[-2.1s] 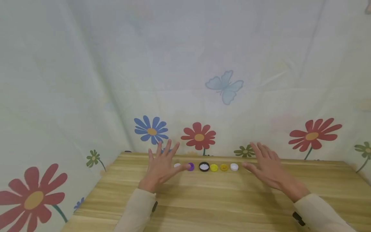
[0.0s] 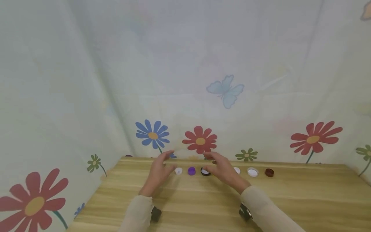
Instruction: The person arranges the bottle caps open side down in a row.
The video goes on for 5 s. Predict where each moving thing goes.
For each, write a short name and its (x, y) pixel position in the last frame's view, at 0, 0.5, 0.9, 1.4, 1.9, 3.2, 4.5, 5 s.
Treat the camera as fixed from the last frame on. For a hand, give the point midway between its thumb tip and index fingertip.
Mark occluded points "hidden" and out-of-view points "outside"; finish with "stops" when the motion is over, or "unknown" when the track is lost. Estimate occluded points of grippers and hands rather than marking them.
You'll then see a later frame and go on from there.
small white bottle cap: (179, 171) (179, 171) (179, 171) (179, 171) (179, 171) (180, 170) (177, 162) (178, 161)
left hand: (171, 157) (171, 158) (171, 161) (171, 164) (172, 167) (174, 168) (173, 162) (173, 161)
right hand: (199, 159) (192, 160) (188, 161) (181, 164) (178, 166) (177, 169) (176, 161) (176, 160)

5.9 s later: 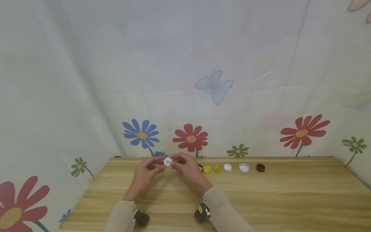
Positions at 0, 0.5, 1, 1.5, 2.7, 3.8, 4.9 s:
small white bottle cap: (168, 162) (168, 162) (168, 162) (167, 164) (169, 176) (169, 181) (169, 182)
left hand: (163, 161) (163, 162) (163, 161) (164, 163) (166, 176) (166, 180) (172, 163)
right hand: (167, 159) (166, 161) (166, 161) (166, 163) (167, 175) (168, 179) (180, 162)

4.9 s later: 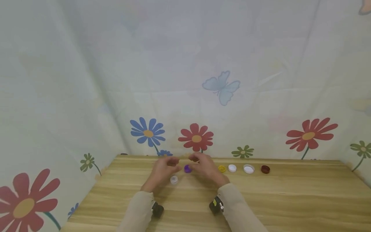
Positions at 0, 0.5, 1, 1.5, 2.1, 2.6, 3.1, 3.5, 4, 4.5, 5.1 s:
purple bottle cap: (188, 169) (188, 169) (187, 168) (187, 167) (186, 162) (188, 157) (189, 157) (188, 157) (188, 156) (187, 158) (187, 167)
left hand: (177, 162) (181, 165) (182, 167) (182, 166) (182, 161) (184, 157) (184, 154) (184, 156) (184, 156) (184, 158) (183, 166)

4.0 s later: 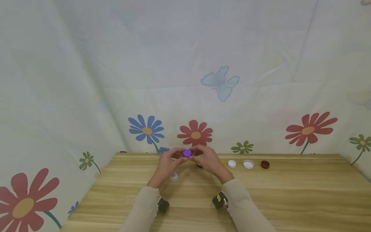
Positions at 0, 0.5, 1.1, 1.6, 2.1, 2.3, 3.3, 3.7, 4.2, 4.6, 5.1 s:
purple bottle cap: (187, 153) (187, 155) (186, 164) (187, 172) (186, 174) (185, 174) (187, 177) stops
left hand: (184, 153) (184, 155) (182, 163) (182, 171) (182, 173) (182, 173) (194, 159) (196, 161) (197, 164) (196, 164) (193, 160)
right hand: (185, 153) (185, 154) (184, 164) (185, 171) (184, 173) (184, 173) (199, 158) (199, 159) (201, 161) (199, 161) (197, 160)

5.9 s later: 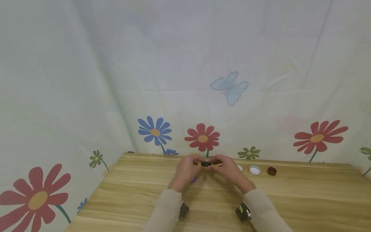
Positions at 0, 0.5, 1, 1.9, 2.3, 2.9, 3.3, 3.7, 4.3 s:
black bottle cap with white liner: (206, 164) (206, 164) (207, 163) (206, 169) (206, 170) (205, 175) (206, 176) stops
left hand: (199, 163) (201, 161) (202, 161) (202, 168) (201, 169) (201, 175) (201, 176) (202, 175) (207, 164)
right hand: (204, 163) (205, 163) (208, 160) (204, 168) (204, 170) (204, 176) (204, 177) (204, 176) (213, 170)

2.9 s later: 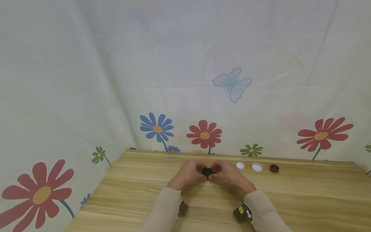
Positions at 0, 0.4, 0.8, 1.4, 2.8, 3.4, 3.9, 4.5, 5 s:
bright yellow bottle cap: (219, 167) (219, 167) (219, 167) (219, 167) (219, 166) (218, 165) (219, 164) (217, 161) (218, 159)
left hand: (203, 172) (203, 173) (204, 172) (209, 162) (212, 162) (212, 163) (212, 162) (212, 160) (212, 158)
right hand: (205, 173) (206, 174) (205, 173) (215, 167) (218, 164) (217, 164) (217, 162) (216, 159) (216, 158)

